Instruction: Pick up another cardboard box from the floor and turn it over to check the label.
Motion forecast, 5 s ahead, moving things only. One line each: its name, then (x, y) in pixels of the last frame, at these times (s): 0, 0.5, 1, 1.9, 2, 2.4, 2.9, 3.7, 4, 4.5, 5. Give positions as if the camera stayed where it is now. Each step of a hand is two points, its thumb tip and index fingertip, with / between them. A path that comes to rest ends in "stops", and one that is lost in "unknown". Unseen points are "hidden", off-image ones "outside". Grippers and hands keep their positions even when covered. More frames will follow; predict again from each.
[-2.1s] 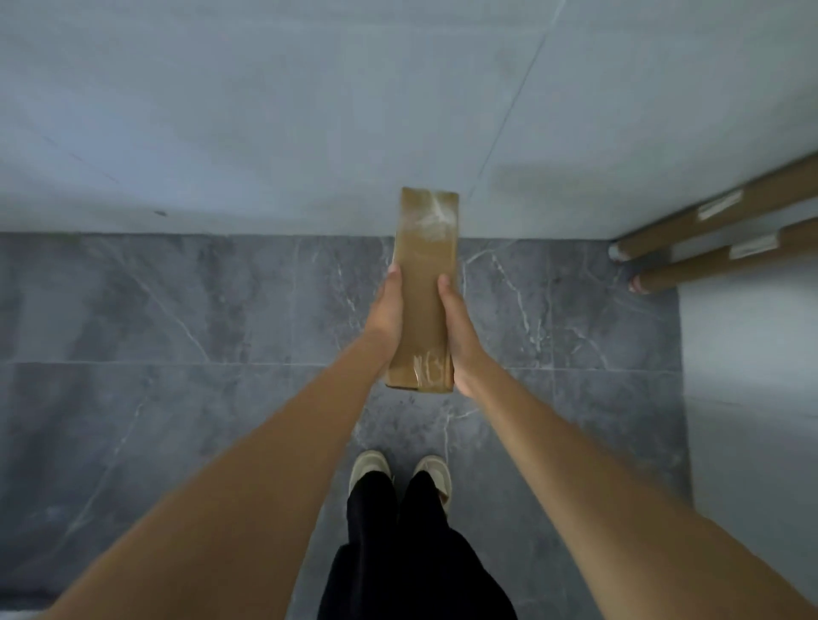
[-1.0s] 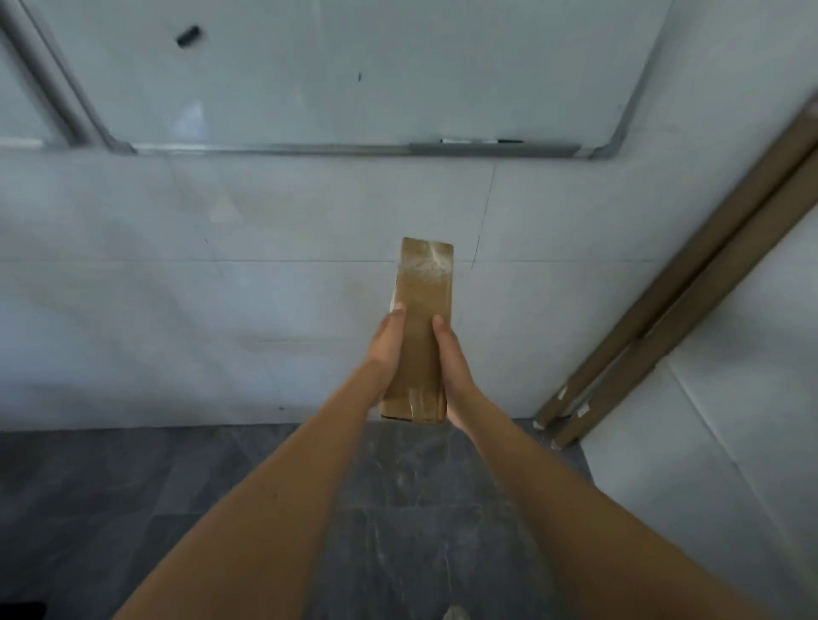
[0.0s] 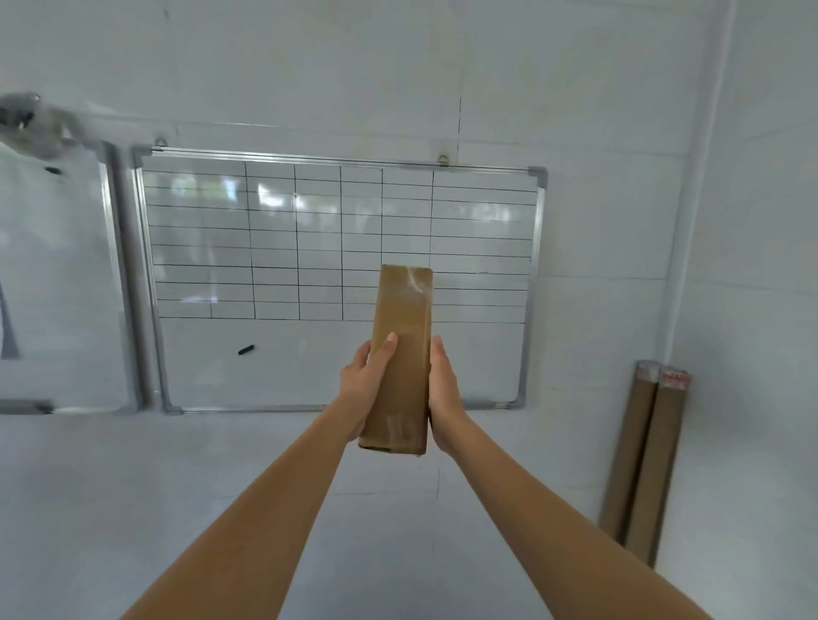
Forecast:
long cardboard box with shipping label and green note: (400, 360) (415, 334) (420, 337) (435, 341) (434, 340) (427, 356) (432, 356) (437, 347) (432, 351) (441, 362) (441, 381)
left hand: (398, 327)/(384, 339) (399, 320)/(375, 312) (413, 325)/(380, 315) (400, 319)/(385, 311) (398, 320)/(388, 314) (390, 347)/(376, 337) (446, 324)/(397, 324) (416, 314)/(416, 325) (386, 328)/(404, 335) (436, 336)/(414, 347) (427, 350)/(436, 365)
right hand: (431, 334)/(408, 346) (433, 313)/(457, 321) (443, 318)/(460, 330) (464, 318)/(455, 326) (463, 317)/(466, 324) (418, 342)/(464, 339) (463, 327)/(461, 345) (452, 321)/(430, 343) (439, 334)/(442, 351) (448, 337)/(473, 349) (478, 295)/(470, 318)

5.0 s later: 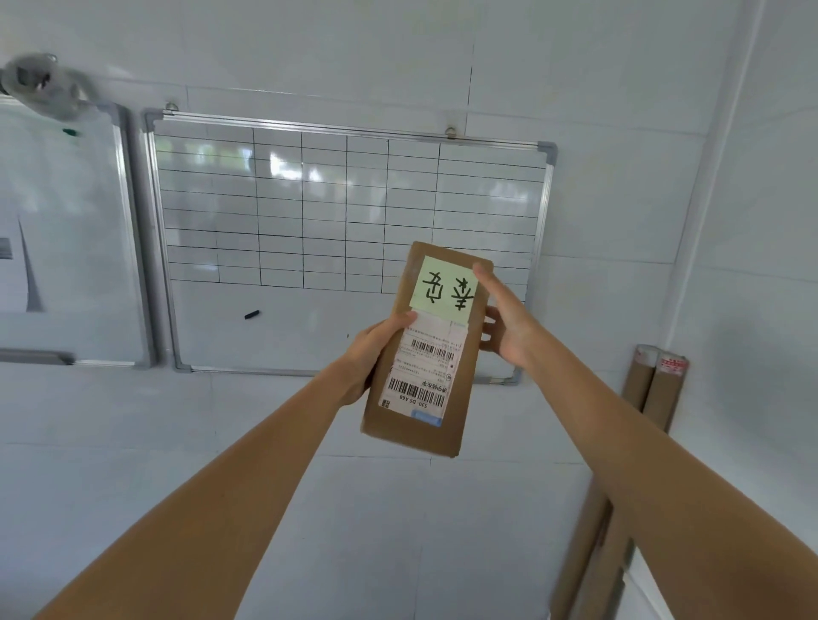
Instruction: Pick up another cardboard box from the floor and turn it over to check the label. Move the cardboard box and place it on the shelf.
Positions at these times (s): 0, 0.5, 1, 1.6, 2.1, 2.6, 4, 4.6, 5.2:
long cardboard box with shipping label and green note: (428, 348) (434, 349) (429, 301) (410, 295) (410, 274) (404, 280) (368, 349) (163, 392) outside
left hand: (415, 317)/(424, 333) (424, 317)/(424, 331) (372, 316)/(361, 328) (343, 283)/(330, 296) (385, 266)/(359, 279) (366, 262)/(374, 265) (327, 309)/(341, 321) (94, 343)/(125, 359) outside
right hand: (467, 266)/(461, 290) (473, 274)/(477, 285) (489, 283)/(501, 298) (477, 292)/(475, 295) (454, 300)/(466, 313) (459, 265)/(440, 282) (408, 317)/(397, 328) (211, 341)/(195, 366) outside

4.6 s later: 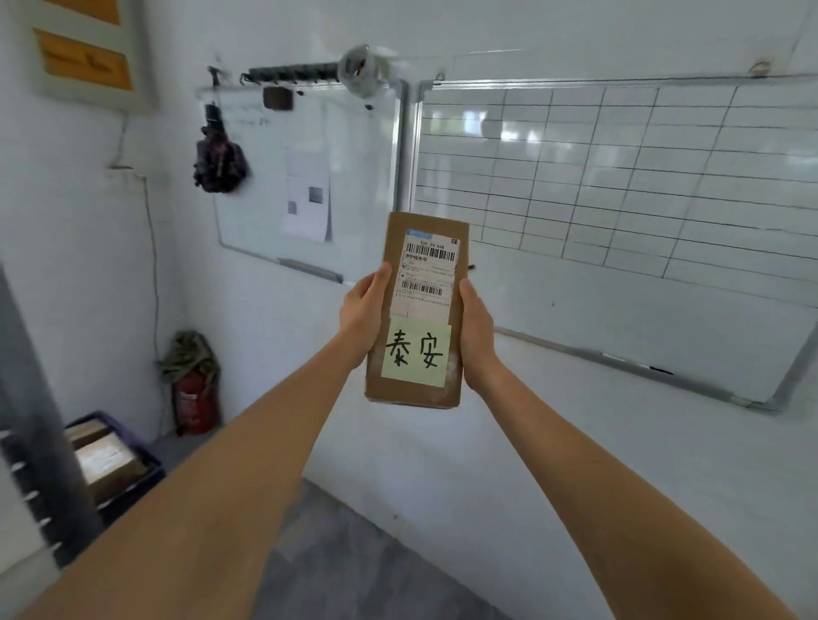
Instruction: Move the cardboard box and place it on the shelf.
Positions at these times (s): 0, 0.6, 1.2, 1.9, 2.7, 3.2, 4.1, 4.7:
long cardboard box with shipping label and green note: (418, 311) (254, 378) outside hidden hidden hidden hidden hidden
left hand: (387, 264)/(397, 280) (191, 319)/(206, 341) outside unknown
right hand: (460, 278)/(438, 297) (313, 324)/(277, 345) outside unknown

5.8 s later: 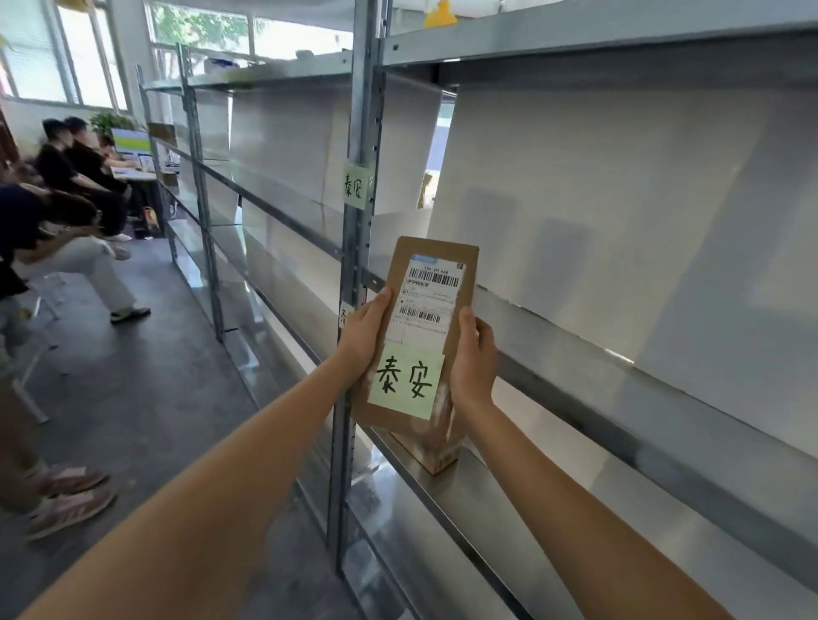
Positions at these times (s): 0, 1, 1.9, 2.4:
long cardboard box with shipping label and green note: (418, 335) (331, 351) (457, 262) (477, 280)
left hand: (388, 291)/(403, 319) (318, 301)/(329, 329) (398, 227)/(400, 235) (427, 242)/(421, 250)
right hand: (464, 311)/(458, 317) (355, 327)/(363, 348) (507, 261)/(530, 291) (528, 271)/(525, 294)

